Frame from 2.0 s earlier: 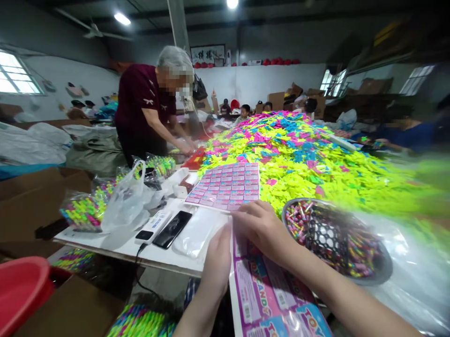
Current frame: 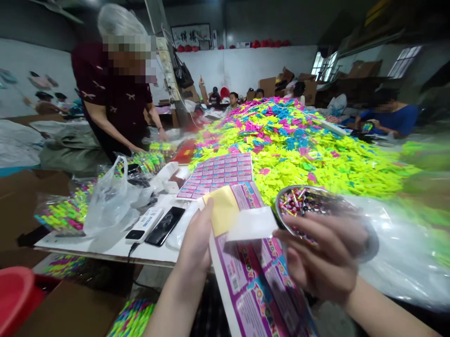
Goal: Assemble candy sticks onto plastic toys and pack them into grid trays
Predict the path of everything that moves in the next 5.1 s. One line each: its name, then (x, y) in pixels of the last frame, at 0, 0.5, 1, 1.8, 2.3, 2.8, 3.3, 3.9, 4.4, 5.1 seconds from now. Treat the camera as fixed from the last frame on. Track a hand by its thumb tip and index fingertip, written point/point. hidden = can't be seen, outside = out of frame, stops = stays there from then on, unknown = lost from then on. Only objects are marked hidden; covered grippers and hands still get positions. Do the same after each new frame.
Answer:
pink toy candy sticker sheet: (250, 267) (231, 215) (219, 182) stops
pink toy candy label: (252, 225) (295, 248) (328, 266) (259, 265) (260, 305) (248, 291) (280, 295) (295, 311) (296, 321) (292, 313)
black plastic grid tray: hidden (259, 234) (259, 234) (261, 228) (260, 230) (287, 279) (286, 303) stops

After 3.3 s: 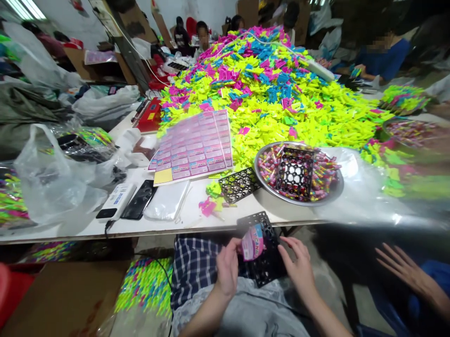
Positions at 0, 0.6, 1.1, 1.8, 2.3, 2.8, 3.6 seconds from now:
pink toy candy label: (252, 242) (265, 251) (265, 258) (263, 251) (261, 246) stops
left hand: (227, 244)/(242, 243) (239, 245)/(247, 247) (255, 254)/(250, 253) (253, 241)/(249, 246) (252, 235)/(247, 240) stops
right hand: (281, 246)/(279, 242) (276, 257)/(279, 265) (276, 260)/(279, 266) (270, 252)/(276, 261) (267, 247)/(273, 255) stops

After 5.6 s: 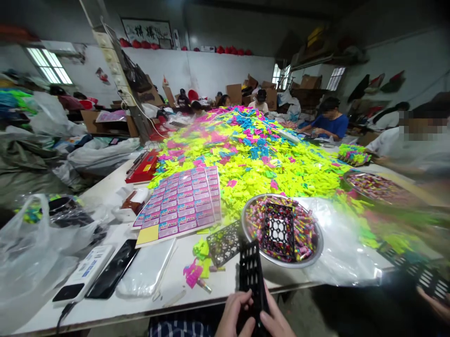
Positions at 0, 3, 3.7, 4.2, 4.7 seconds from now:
black plastic grid tray: (252, 279) (292, 216) (289, 224) stops
black plastic grid tray: (225, 243) (225, 243) (229, 245) (223, 245) (238, 280)
right hand: (262, 313)/(259, 281) (299, 225)/(309, 218) (240, 265)/(230, 249) (232, 257)/(227, 249) (254, 275)/(253, 263)

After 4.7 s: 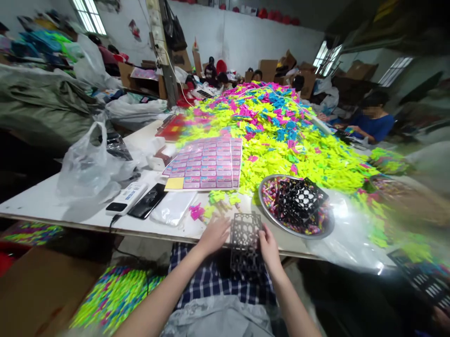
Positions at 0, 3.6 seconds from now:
left hand: (228, 232)/(233, 224) (188, 192)/(185, 183)
right hand: (262, 232)/(262, 224) (207, 171)/(201, 170)

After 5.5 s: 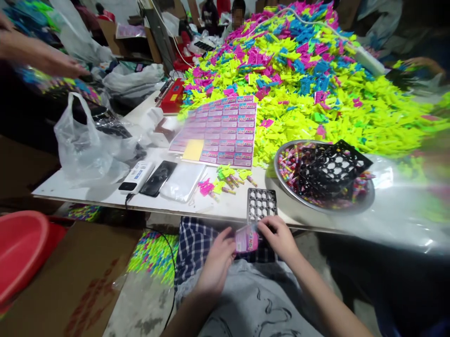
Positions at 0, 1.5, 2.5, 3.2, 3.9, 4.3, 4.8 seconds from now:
pink toy candy label: (246, 240) (263, 204) (264, 206) (262, 208) hidden hidden (267, 200)
left hand: (235, 242)/(231, 228) (253, 203)/(247, 183) (264, 212)/(270, 200) (259, 215)/(266, 201) (255, 203)/(254, 186) (258, 207)/(258, 191) (246, 200)/(243, 184)
right hand: (259, 224)/(260, 230) (271, 200)/(271, 208) (268, 202)/(270, 207) (260, 227)/(261, 208) (251, 218)/(254, 201) (256, 217)/(257, 200) (274, 225)/(264, 210)

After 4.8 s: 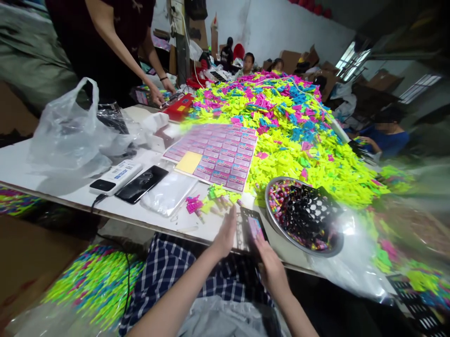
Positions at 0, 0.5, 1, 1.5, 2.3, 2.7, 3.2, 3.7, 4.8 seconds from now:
black plastic grid tray: (250, 231) (316, 203) stops
pink toy candy label: (256, 229) (316, 198) stops
neon yellow plastic toy: hidden hidden hidden hidden (257, 215) (254, 231) (249, 250) (240, 246) (240, 255)
candy stick with red cap: hidden hidden hidden (245, 182) (251, 223) (256, 243) (267, 251) (256, 254) (253, 264)
left hand: (235, 226)/(235, 209) (236, 226)/(235, 209) (238, 228)/(236, 210) (235, 228)/(234, 209) (236, 226)/(234, 210) (236, 226)/(235, 210) (251, 253)/(251, 250) (243, 241)/(239, 242) (244, 250)/(241, 245)
right hand: (260, 259)/(252, 240) (316, 222)/(309, 205) (250, 192)/(251, 184) (245, 187)/(243, 182) (250, 224)/(249, 221) (248, 249)/(254, 247) (258, 249)/(258, 252) (257, 258)/(245, 260) (252, 266)/(238, 266)

